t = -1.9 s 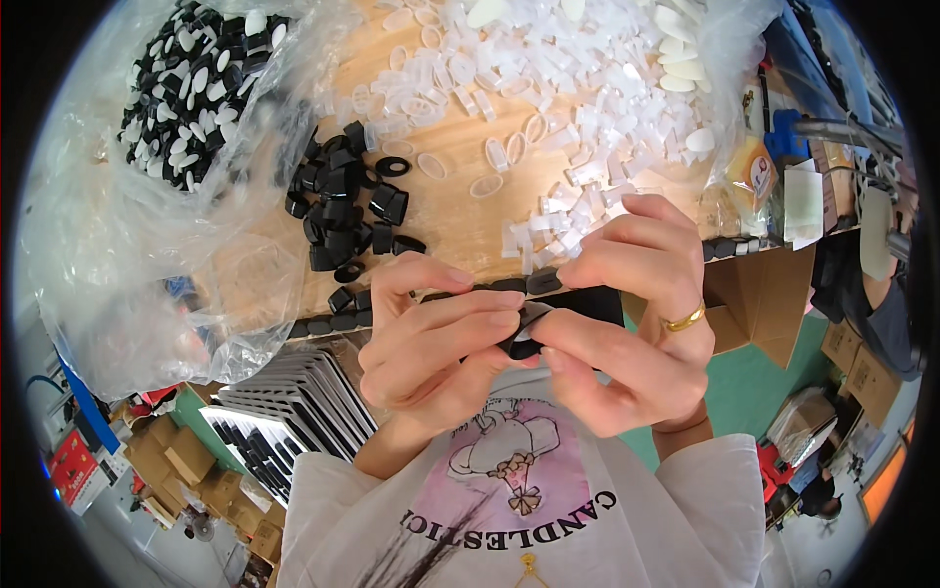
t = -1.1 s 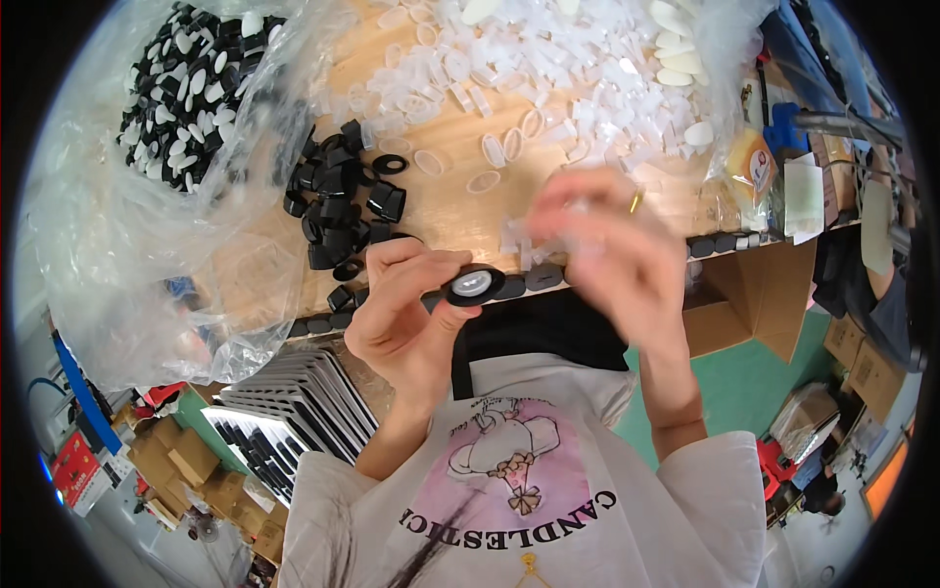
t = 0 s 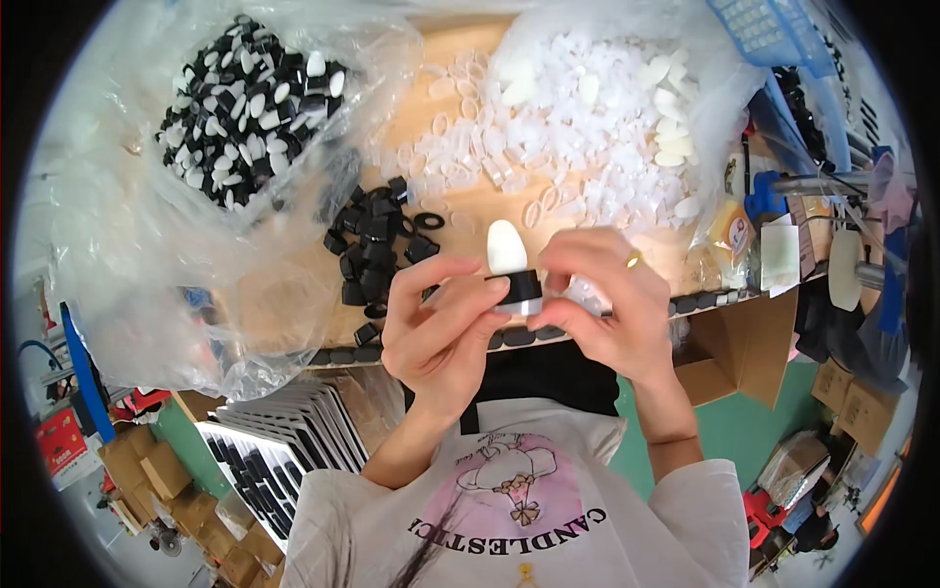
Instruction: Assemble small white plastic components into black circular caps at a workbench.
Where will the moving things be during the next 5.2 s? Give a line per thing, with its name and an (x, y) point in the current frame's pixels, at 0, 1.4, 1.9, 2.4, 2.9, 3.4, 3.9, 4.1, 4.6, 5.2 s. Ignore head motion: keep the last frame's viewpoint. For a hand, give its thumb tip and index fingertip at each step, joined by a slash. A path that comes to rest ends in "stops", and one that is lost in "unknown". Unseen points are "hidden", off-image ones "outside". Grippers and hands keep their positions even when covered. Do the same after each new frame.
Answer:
white tapered tip: hidden hidden (588, 202) (554, 265) (537, 274) (562, 240) (520, 272) (515, 280) (530, 247) (561, 242)
black oval cap: (427, 220) (427, 220) (427, 220) (427, 220) (427, 220) (431, 220) (502, 273) (498, 276) (508, 252) (538, 237)
left hand: (502, 308)/(494, 283) (481, 229)/(490, 201) (521, 209)/(562, 207) (522, 271)/(561, 262) (520, 282)/(538, 240) (431, 232)/(428, 203) (490, 287)/(494, 251) (491, 292)/(487, 243) (506, 272)/(470, 233) (524, 266)/(493, 223)
right hand: (531, 317)/(546, 271) (686, 119)/(693, 104) (606, 212)/(605, 208) (560, 287)/(554, 293) (552, 294)/(561, 274) (567, 248)/(574, 231) (536, 276)/(545, 266) (537, 286)/(538, 278) (524, 276)/(531, 248) (549, 263)/(557, 238)

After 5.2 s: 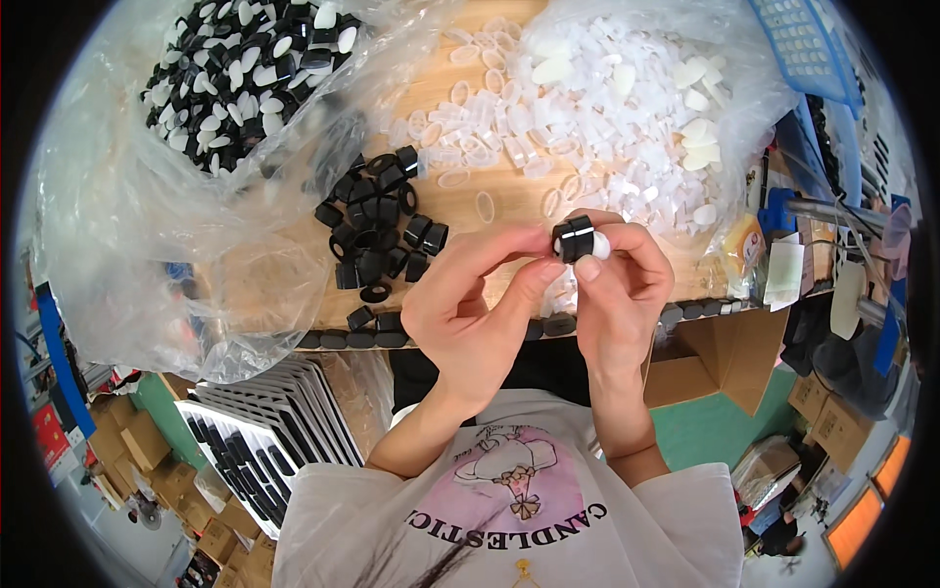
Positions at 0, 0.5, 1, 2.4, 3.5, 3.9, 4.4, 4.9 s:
white tapered tip: (596, 245) (567, 245) (545, 299) (505, 284) hidden hidden (477, 288) (497, 314)
black oval cap: (573, 238) (588, 239) (546, 300) (512, 283) (536, 320) (525, 315) (479, 287) (503, 311)
small translucent plastic insert: hidden hidden hidden hidden (532, 320) (519, 317) (479, 288) (497, 314)
translucent oval ring: hidden hidden hidden hidden hidden hidden (506, 203) (498, 347)
left hand: (552, 267)/(525, 217) (542, 259)/(516, 196) (527, 292)/(523, 281) (506, 298)/(504, 261) (521, 330)/(525, 291) (514, 325)/(506, 288) (484, 306)/(465, 265) (482, 319)/(478, 289)
right hand: (579, 266)/(590, 239) (579, 266)/(629, 235) (551, 322)/(652, 302) (597, 238)/(608, 229) (557, 339)/(549, 323) (541, 345)/(536, 317) (525, 223)/(527, 212) (546, 348)/(524, 335)

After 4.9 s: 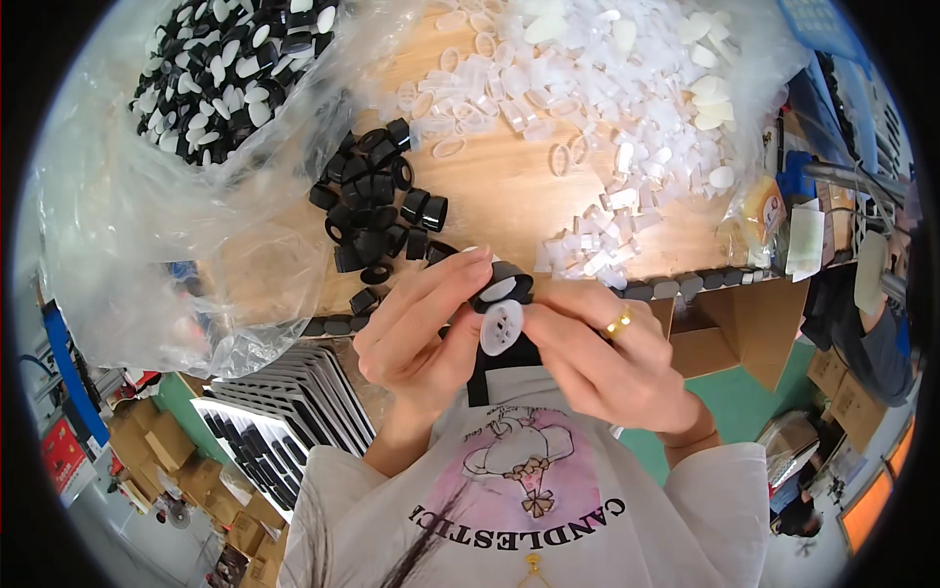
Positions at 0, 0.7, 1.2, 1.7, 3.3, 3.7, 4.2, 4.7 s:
white tapered tip: (498, 290) hidden hidden hidden (405, 154) hidden hidden hidden
black oval cap: (502, 287) (530, 211) (492, 220) (481, 246) hidden hidden hidden hidden
small translucent plastic insert: (498, 290) (494, 244) (492, 220) (481, 246) hidden hidden hidden hidden
translucent oval ring: (501, 326) (528, 212) (492, 220) (481, 246) hidden hidden hidden hidden
left hand: (483, 297)/(475, 263) (518, 224)/(506, 198) (496, 232)/(479, 205) (475, 252)/(462, 222) (349, 233)/(373, 202) (398, 126)/(420, 60) (587, 220)/(607, 203) (440, 242)/(439, 200)
right hand: (554, 325)/(528, 312) (550, 229)/(539, 213) (566, 241)/(557, 218) (522, 265)/(498, 239) (650, 154)/(662, 120) (717, 114)/(726, 113) (629, 236)/(645, 221) (625, 237)/(634, 223)

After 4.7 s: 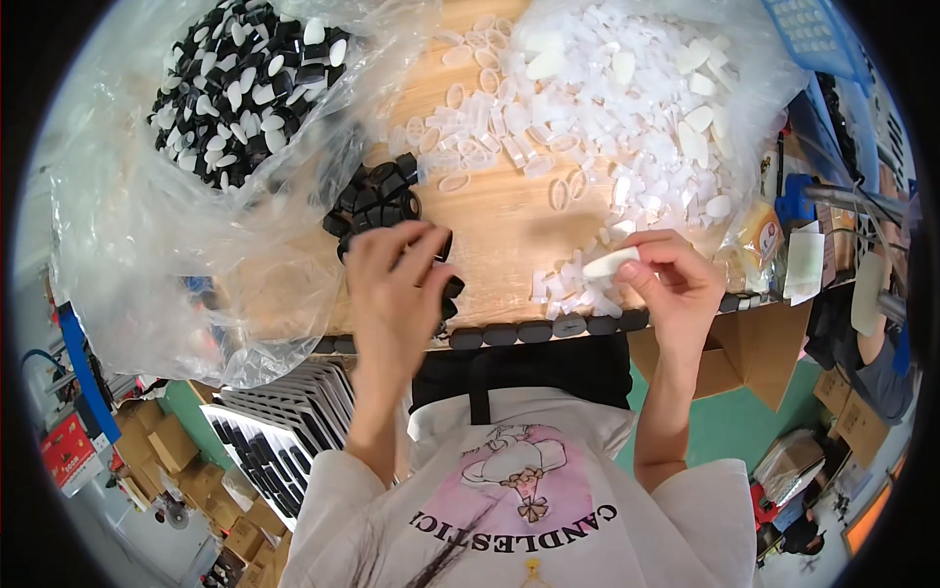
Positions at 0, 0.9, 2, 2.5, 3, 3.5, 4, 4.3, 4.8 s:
white tapered tip: (609, 263) (523, 304) (560, 276) (542, 313) (544, 323) (520, 290) (504, 309) (515, 323) (460, 287)
black oval cap: hidden (498, 296) (545, 281) (535, 314) (541, 321) (519, 288) (504, 309) (515, 323) (460, 287)
translucent oval ring: hidden hidden hidden hidden hidden hidden (563, 237) (554, 328) (578, 234)
left hand: (444, 272)/(442, 233) (505, 304)/(497, 262) (518, 297)/(511, 268) (523, 321)/(521, 307) (517, 302)/(519, 288) (514, 301)/(511, 264) (490, 311)/(482, 277) (505, 324)/(495, 286) (451, 282)/(439, 254)
right hand: (618, 270)/(626, 256) (536, 317)/(551, 309) (551, 296)/(615, 240) (538, 336)/(617, 290) (543, 348)/(636, 298) (549, 299)/(554, 261) (578, 254)/(580, 239) (577, 346)/(570, 333) (600, 246)/(594, 236)

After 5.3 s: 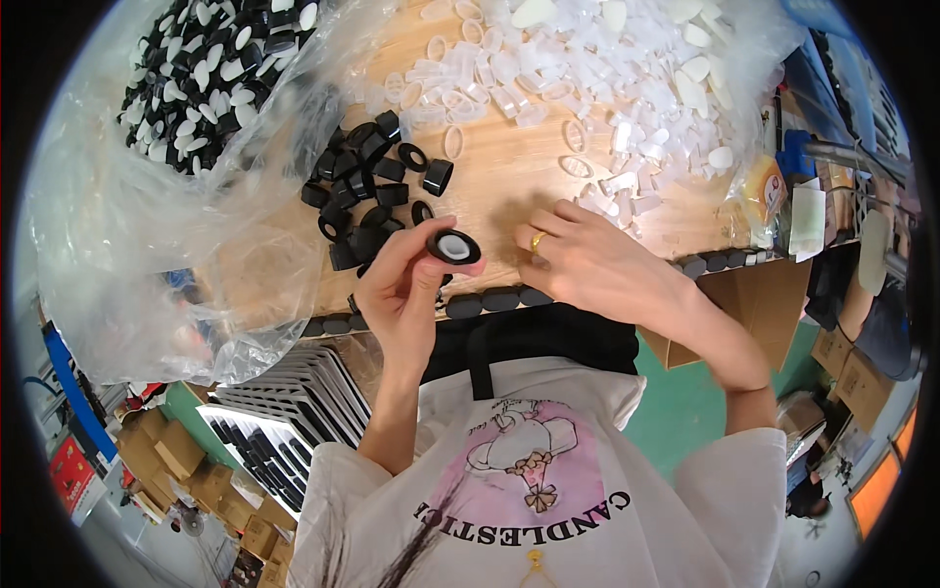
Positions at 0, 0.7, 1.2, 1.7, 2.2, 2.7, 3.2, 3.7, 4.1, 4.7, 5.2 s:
white tapered tip: (454, 247) (508, 307) hidden hidden hidden hidden (544, 226) (543, 282) (567, 284) hidden hidden
black oval cap: (454, 247) (506, 307) (523, 332) (535, 305) (521, 268) (532, 246) (560, 266) (552, 331) (565, 330) hidden hidden
translucent oval ring: (574, 166) (574, 166) (574, 166) (574, 166) (582, 169) (559, 240) (566, 286) hidden hidden hidden hidden
small translucent plastic insert: hidden (571, 336) (552, 340) (538, 302) (521, 267) (532, 246) hidden hidden hidden hidden hidden
left hand: (439, 253)/(443, 220) (489, 296)/(497, 270) (508, 316)/(517, 288) (528, 310)/(532, 272) (521, 282)/(514, 244) (517, 263)/(522, 224) (546, 290)/(558, 254) (509, 323)/(537, 319) (528, 329)/(564, 331) (188, 78)/(159, 35) (610, 192)/(616, 145)
right hand: (558, 283)/(543, 271) (558, 340)/(579, 339) (540, 346)/(565, 350) (549, 317)/(556, 297) (594, 187)/(601, 168) (570, 245)/(582, 223) (565, 288)/(576, 249) (564, 348)/(580, 304) (553, 290)/(586, 225) (690, 98)/(704, 93) (645, 189)/(663, 157)

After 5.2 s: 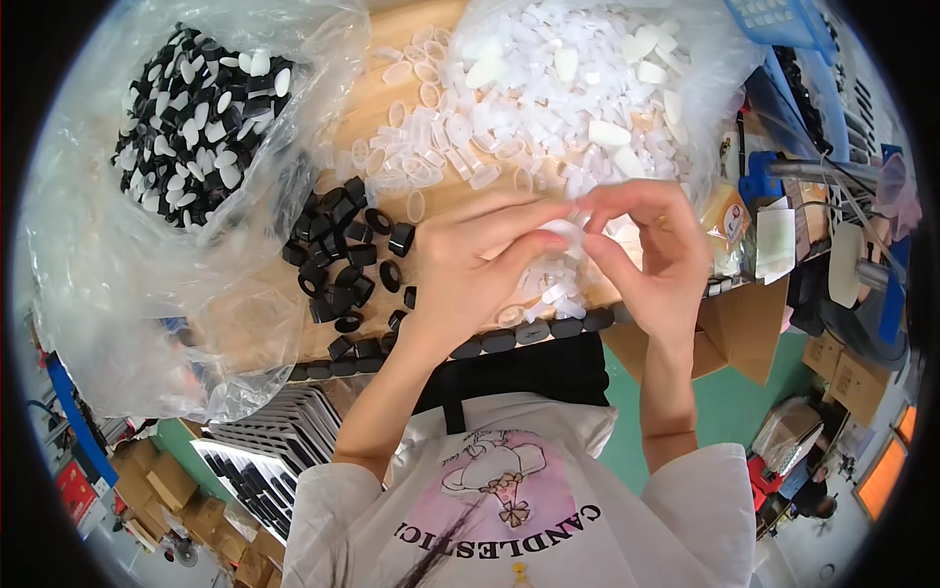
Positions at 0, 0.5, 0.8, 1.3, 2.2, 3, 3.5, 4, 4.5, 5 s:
white tapered tip: (566, 234) (556, 279) (549, 264) (487, 334) (491, 328) (476, 345) (486, 333) (419, 306) (439, 307) (455, 322)
black oval cap: (411, 297) (422, 260) (428, 240) (454, 318) (481, 329) (482, 354) (488, 335) (421, 305) (440, 307) (455, 322)
left hand: (556, 248)/(560, 203) (464, 261)/(450, 232) (431, 258)/(416, 234) (470, 359)/(448, 276) (455, 340)/(451, 326) (454, 319)/(445, 315) (464, 333)/(453, 293) (419, 312)/(405, 286) (435, 317)/(423, 286) (454, 338)/(434, 296)
right hand: (587, 245)/(603, 214) (563, 290)/(572, 277) (560, 279)/(575, 267) (490, 344)/(511, 346) (487, 352)/(571, 282) (495, 378)/(582, 317) (497, 356)/(524, 298) (479, 217)/(473, 206) (572, 187)/(558, 168) (552, 191)/(535, 176)

